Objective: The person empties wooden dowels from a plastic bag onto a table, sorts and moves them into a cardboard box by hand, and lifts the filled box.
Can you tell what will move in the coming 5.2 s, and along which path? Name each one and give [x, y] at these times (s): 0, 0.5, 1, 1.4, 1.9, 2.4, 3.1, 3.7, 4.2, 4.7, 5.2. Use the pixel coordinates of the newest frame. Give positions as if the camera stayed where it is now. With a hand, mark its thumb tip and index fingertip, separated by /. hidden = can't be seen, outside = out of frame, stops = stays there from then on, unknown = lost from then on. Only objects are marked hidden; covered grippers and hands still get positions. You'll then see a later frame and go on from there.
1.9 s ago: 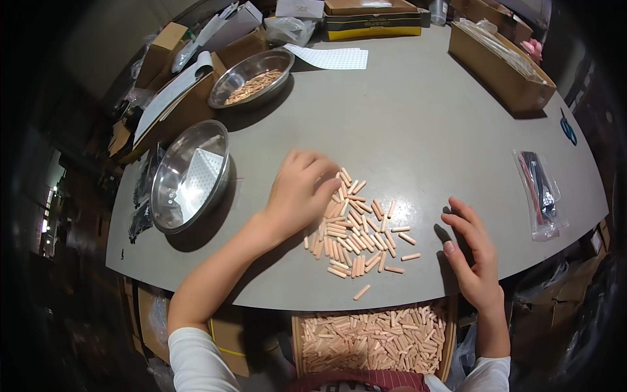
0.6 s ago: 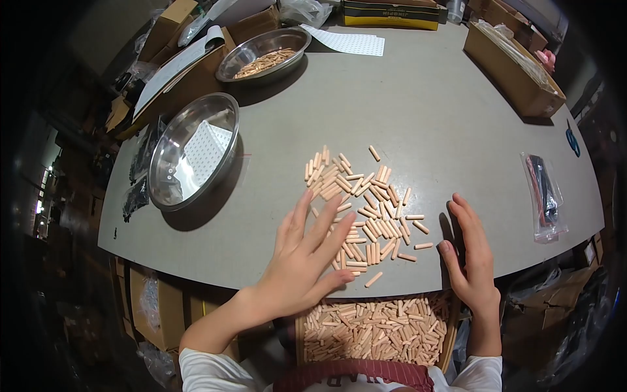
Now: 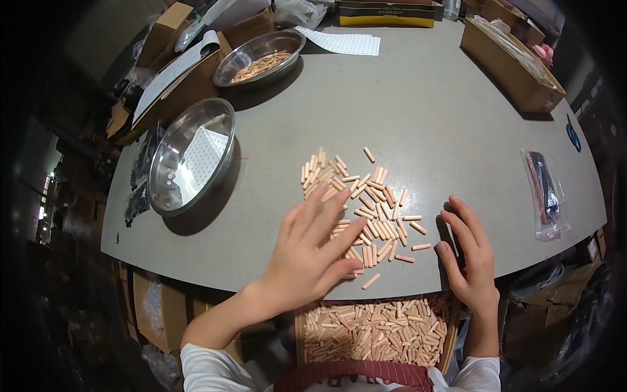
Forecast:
pile of wooden dowels: [357, 216] [358, 213] [354, 215] [354, 215] [354, 215] [354, 215] [354, 215] [350, 218] [343, 219] [344, 216] [340, 212]
left hand: [359, 266]/[362, 225] [354, 241]/[359, 232] [284, 227]/[282, 223] [246, 243]/[249, 246] [243, 242]/[247, 254] [278, 256]/[277, 257] [309, 271]/[322, 253] [308, 268]/[318, 259] [298, 257]/[302, 240] [301, 262]/[316, 235] [316, 260]/[324, 241]
right hand: [444, 245]/[446, 216] [444, 246]/[445, 223] [449, 244]/[456, 209] [446, 243]/[449, 214] [446, 242]/[445, 214] [435, 249]/[427, 216] [434, 251]/[431, 211] [438, 293]/[400, 270] [363, 310]/[359, 237] [385, 323]/[384, 257] [376, 257]/[372, 243]

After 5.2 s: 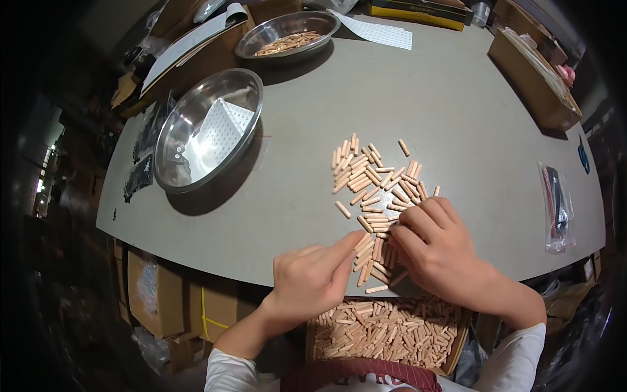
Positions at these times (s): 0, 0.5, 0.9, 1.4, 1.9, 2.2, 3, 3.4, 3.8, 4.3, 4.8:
pile of wooden dowels: [380, 204] [379, 202] [379, 202] [390, 214] [385, 206] [380, 188] [372, 190] [385, 224] [391, 223] [396, 225] [396, 228]
left hand: [344, 253]/[357, 233] [354, 259]/[353, 267] [303, 238]/[313, 256] [341, 245]/[356, 224] [362, 282]/[379, 267] [333, 257]/[352, 240] [336, 171]/[356, 140] [342, 209]/[349, 185] [356, 227]/[357, 216] [355, 230]/[366, 219] [350, 220]/[354, 212]
right hand: [407, 254]/[406, 239] [397, 264]/[386, 246] [449, 255]/[427, 239] [455, 243]/[436, 217] [446, 276]/[427, 258] [472, 269]/[448, 243] [386, 211]/[374, 145] [419, 270]/[409, 186] [428, 241]/[424, 177] [432, 232]/[427, 196] [436, 220]/[430, 184]

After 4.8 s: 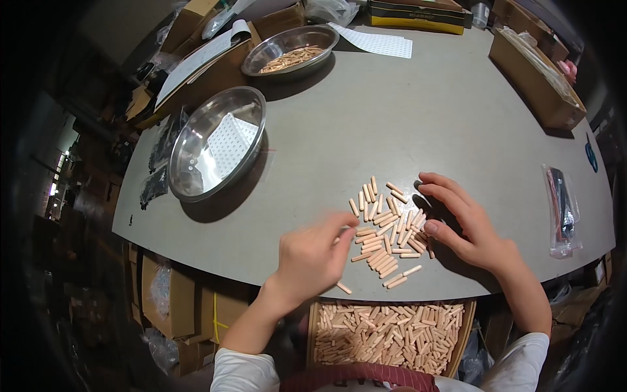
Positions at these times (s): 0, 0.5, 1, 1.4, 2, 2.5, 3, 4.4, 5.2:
pile of wooden dowels: [389, 234] [391, 233] [391, 233] [388, 233] [391, 236] [391, 240] [391, 244] [402, 256] [402, 244]
left hand: [345, 227]/[348, 219] [356, 229]/[359, 223] [267, 205]/[281, 224] [331, 266]/[326, 274] [321, 217]/[319, 202] [352, 248]/[360, 211] [330, 231]/[329, 202] [336, 277]/[371, 268] [389, 188]/[389, 164]
right hand: [429, 227]/[423, 192] [431, 222]/[426, 190] [442, 201]/[436, 168] [412, 194]/[400, 169] [434, 225]/[419, 188] [420, 263]/[405, 219] [428, 244]/[421, 193] [451, 278]/[441, 251] [402, 204]/[414, 149]

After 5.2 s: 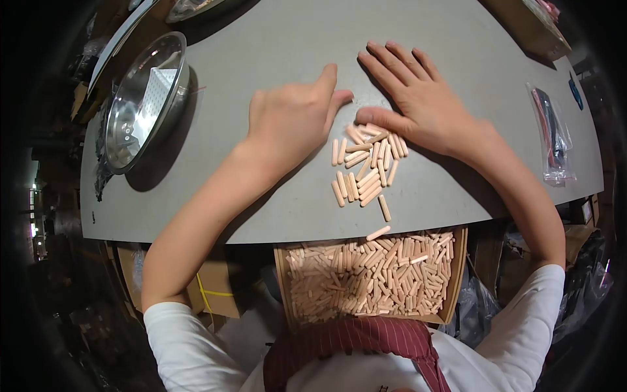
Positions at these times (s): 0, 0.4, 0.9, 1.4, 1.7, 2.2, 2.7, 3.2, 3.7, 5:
pile of wooden dowels: [368, 165] [371, 232] hidden hidden hidden hidden hidden hidden hidden hidden
small handful of wooden dowels: hidden hidden hidden hidden hidden [287, 287] [266, 291] [250, 294] [237, 296] hidden
left hand: [342, 99]/[338, 72] [371, 198]/[365, 137] [307, 263]/[310, 259] [319, 260]/[318, 255] [313, 275]/[313, 273] [312, 277]/[315, 279] [240, 258]/[254, 292] [226, 261]/[232, 272] [220, 278]/[225, 276] [320, 336]/[333, 325]
right hand: [361, 116]/[368, 53] [365, 220]/[367, 116] [388, 281]/[391, 199] [401, 267]/[409, 218] [408, 267]/[399, 240] [401, 277]/[389, 253] [380, 322]/[363, 288] [393, 287]/[397, 249] [389, 323]/[374, 302] [391, 329]/[376, 314]

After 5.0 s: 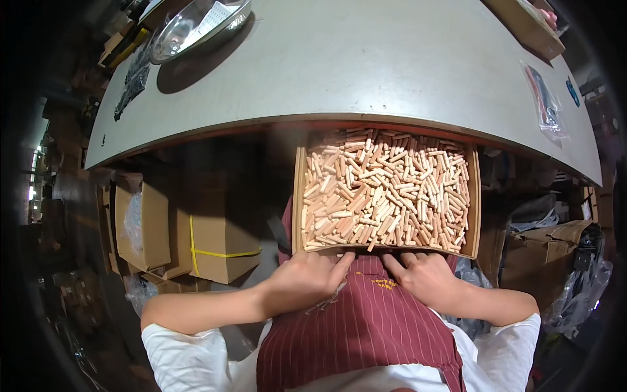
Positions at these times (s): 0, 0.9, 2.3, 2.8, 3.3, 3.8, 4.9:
left hand: [327, 267]/[343, 254] [346, 266]/[352, 251] [323, 259]/[342, 253] [233, 99]/[267, 103] [283, 176]/[286, 178] [334, 198]/[347, 185] [212, 43]/[224, 54]
right hand: [405, 274]/[389, 252] [412, 279]/[404, 254] [381, 249]/[346, 229] [398, 237]/[383, 211] [477, 185]/[470, 160] [480, 184]/[477, 158] [482, 170]/[488, 148]

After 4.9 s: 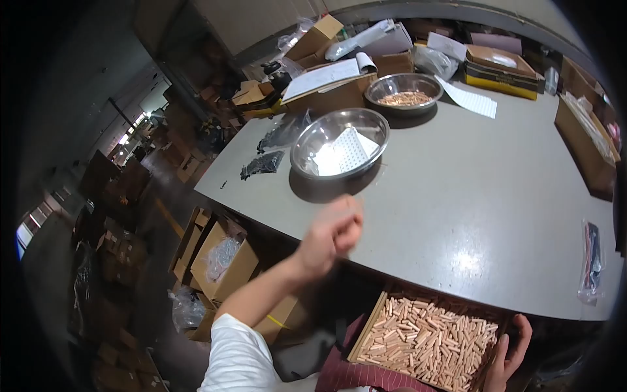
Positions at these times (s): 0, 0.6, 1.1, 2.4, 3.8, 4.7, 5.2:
cardboard box of dowels: [431, 340] [431, 340] [429, 342] [442, 341] [484, 217] [484, 275] [493, 292]
left hand: [351, 207]/[358, 220] [400, 86]/[403, 94] [401, 218]/[408, 198] [385, 329]/[397, 290] [426, 188]/[429, 189] [363, 254]/[386, 230] [367, 267]/[391, 238]
right hand: [508, 336]/[522, 317] [507, 332]/[513, 320] [489, 352]/[500, 333] [496, 379]/[496, 357] [553, 223]/[546, 230] [553, 299]/[551, 295] [562, 296]/[563, 290]

